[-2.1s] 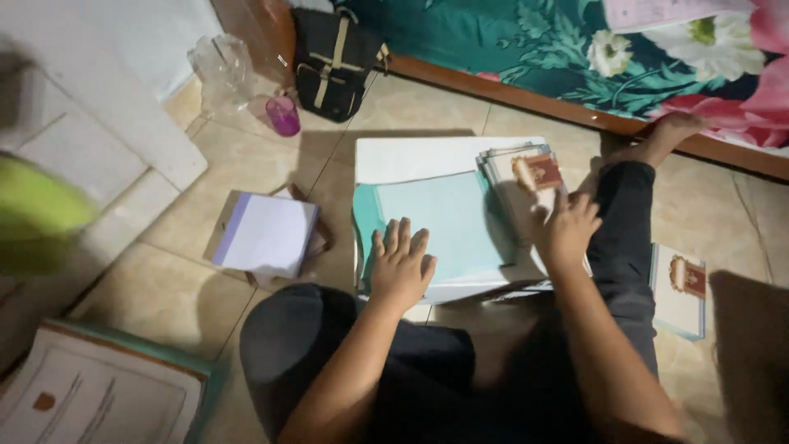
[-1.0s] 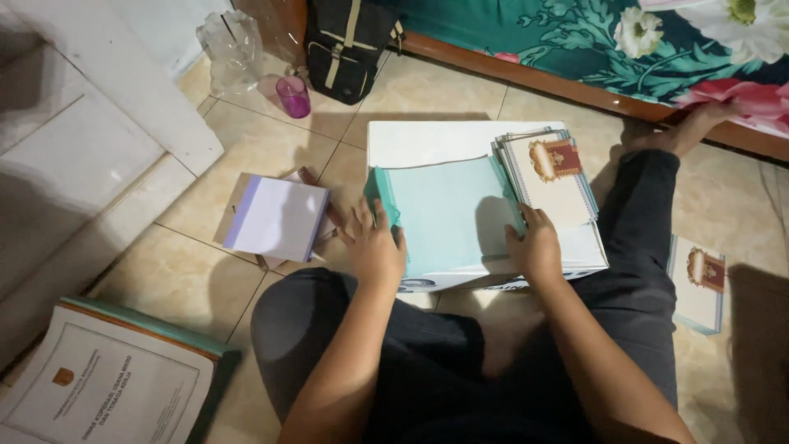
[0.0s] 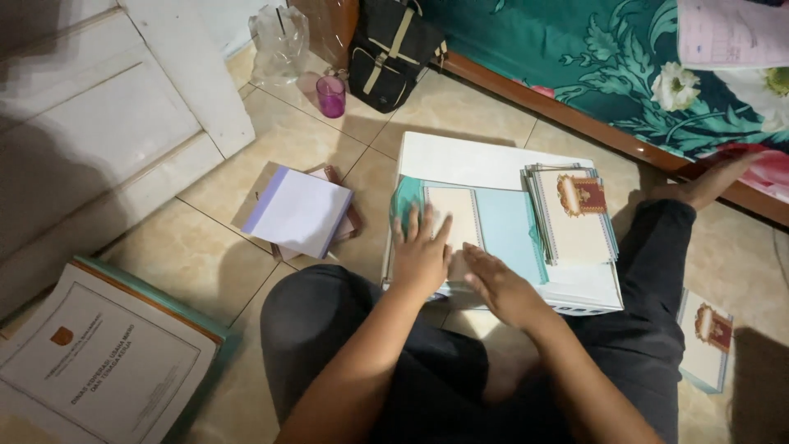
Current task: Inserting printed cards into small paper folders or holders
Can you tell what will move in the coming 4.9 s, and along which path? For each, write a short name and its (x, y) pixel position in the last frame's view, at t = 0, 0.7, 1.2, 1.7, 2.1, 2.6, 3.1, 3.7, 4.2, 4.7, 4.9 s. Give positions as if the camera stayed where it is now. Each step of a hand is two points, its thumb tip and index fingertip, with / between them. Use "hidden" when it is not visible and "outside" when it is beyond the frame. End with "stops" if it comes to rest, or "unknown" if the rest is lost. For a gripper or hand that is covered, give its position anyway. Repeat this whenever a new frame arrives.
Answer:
cream and teal folding invitation card: (451, 229) (463, 236) (435, 224) (427, 234) (438, 237) (573, 212) stops
cream and teal folding invitation card: (505, 234) (505, 234) (505, 234) (505, 234) (505, 234) (505, 234) (505, 234) (472, 236) (462, 233) (430, 228) (432, 225)
left hand: (449, 245)/(449, 217) (453, 251)/(454, 226) (425, 260)/(423, 251) (436, 236)/(422, 206) (429, 237)/(419, 209) (467, 258)/(468, 234) (482, 275)/(476, 243) (476, 262)/(462, 259) (474, 270)/(469, 250) (449, 251)/(440, 220) (449, 250)/(442, 224)
right hand: (466, 274)/(465, 254) (478, 250)/(504, 228) (440, 248)/(437, 238) (439, 221)/(443, 197) (455, 264)/(466, 251) (585, 232)/(603, 223) (517, 268)/(544, 263) (522, 272)/(531, 255) (526, 250)/(522, 245) (450, 291)/(453, 258) (449, 245)/(453, 221)

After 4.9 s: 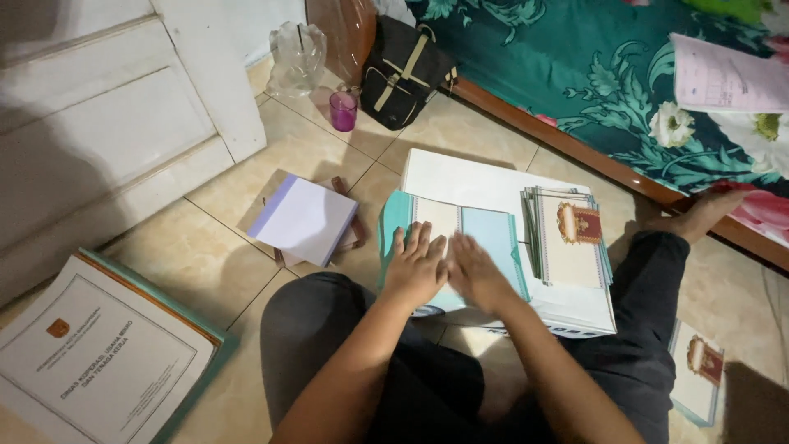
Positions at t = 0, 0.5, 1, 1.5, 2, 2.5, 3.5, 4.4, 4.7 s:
cream and teal folding invitation card: (436, 238) (437, 246) (438, 244) (415, 234) (441, 231) (417, 234) (444, 256) (573, 241) (573, 241)
cream and teal folding invitation card: (493, 242) (493, 242) (493, 242) (493, 242) (493, 242) (493, 242) (493, 242) (455, 256) (463, 242)
left hand: (446, 266)/(441, 240) (407, 236)/(393, 208) (408, 239)/(389, 211) (413, 240)/(405, 217) (434, 263)/(437, 254) (432, 249)/(437, 224) (463, 299)/(474, 296) (411, 253)/(405, 237) (408, 235)/(402, 234)
right hand: (447, 261)/(451, 238) (461, 269)/(488, 245) (459, 255)/(485, 230) (439, 239)/(459, 225) (471, 231)/(479, 229) (447, 287)/(441, 254) (483, 283)/(475, 275) (483, 281)/(512, 264) (492, 272)/(535, 249)

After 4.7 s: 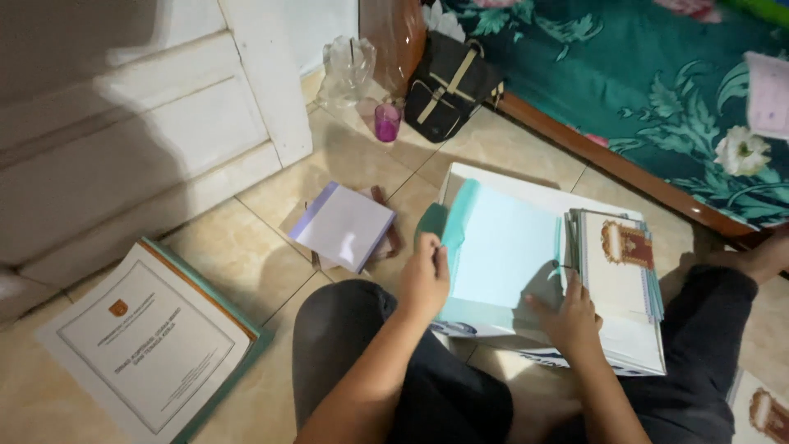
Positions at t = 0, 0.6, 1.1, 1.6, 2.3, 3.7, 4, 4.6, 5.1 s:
cream and teal folding invitation card: (504, 259) (513, 276) (472, 264) (468, 267) (495, 255) (464, 267) (505, 282) (622, 266) (622, 266)
cream and teal folding invitation card: hidden (537, 265) (537, 265) (537, 265) (537, 265) (537, 265) (537, 265) (537, 265) (495, 270)
left hand: (445, 250)/(439, 247) (502, 303)/(501, 276) (466, 279)/(465, 256) (465, 275)/(468, 255) (484, 292)/(488, 279) (460, 322)/(468, 294) (510, 326)/(522, 314) (448, 269)/(420, 242) (434, 266)/(431, 256)
right hand: (528, 294)/(574, 273) (559, 282)/(561, 272) (485, 310)/(489, 283) (489, 311)/(495, 298) (556, 244)/(531, 258) (491, 332)/(492, 301) (531, 308)/(547, 280) (562, 292)/(589, 274) (522, 304)/(561, 277)

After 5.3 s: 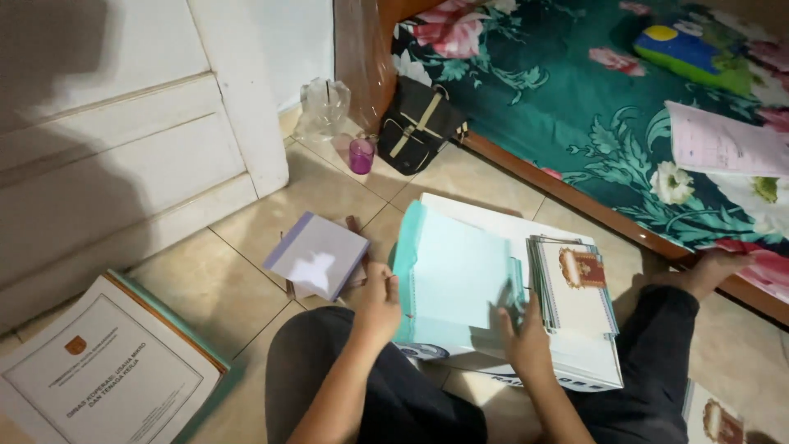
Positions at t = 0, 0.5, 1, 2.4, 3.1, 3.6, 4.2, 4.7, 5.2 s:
cream and teal folding invitation card: (457, 276) (458, 291) (428, 282) (466, 278) (424, 295) (429, 291) (577, 293) (568, 284) (568, 284)
cream and teal folding invitation card: hidden hidden (494, 283) (494, 283) (494, 283) (494, 283) (494, 283) (494, 283) (462, 286)
left hand: (395, 279)/(391, 276) (447, 309)/(447, 301) (434, 312)/(438, 287) (450, 329)/(449, 312) (441, 326)/(433, 296) (434, 346)/(441, 322) (474, 329)/(479, 313) (474, 337)/(470, 308) (478, 334)/(475, 307)
right hand: (501, 313)/(532, 291) (499, 321)/(510, 307) (452, 327)/(453, 306) (490, 305)/(491, 312) (438, 293)/(443, 260) (479, 341)/(474, 335) (586, 325)/(606, 310) (508, 343)/(535, 329) (536, 328)/(538, 309)

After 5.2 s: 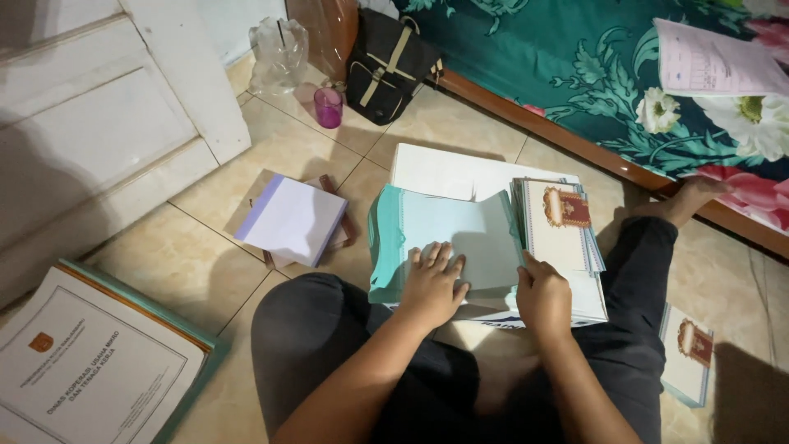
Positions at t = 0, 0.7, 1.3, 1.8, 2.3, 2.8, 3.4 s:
cream and teal folding invitation card: (452, 244) (424, 246) (410, 237) (433, 255) (376, 245) (376, 248) (395, 248)
left hand: (468, 284)/(463, 257) (436, 249)/(438, 229) (440, 260)/(435, 236) (459, 278)/(445, 268) (424, 278)/(423, 259) (403, 245)/(394, 219) (391, 241)/(348, 205)
right hand: (525, 271)/(526, 253) (437, 296)/(441, 264) (453, 280)/(451, 254) (473, 246)/(475, 252) (448, 227)/(431, 235) (422, 266)/(420, 239) (433, 278)/(432, 267)

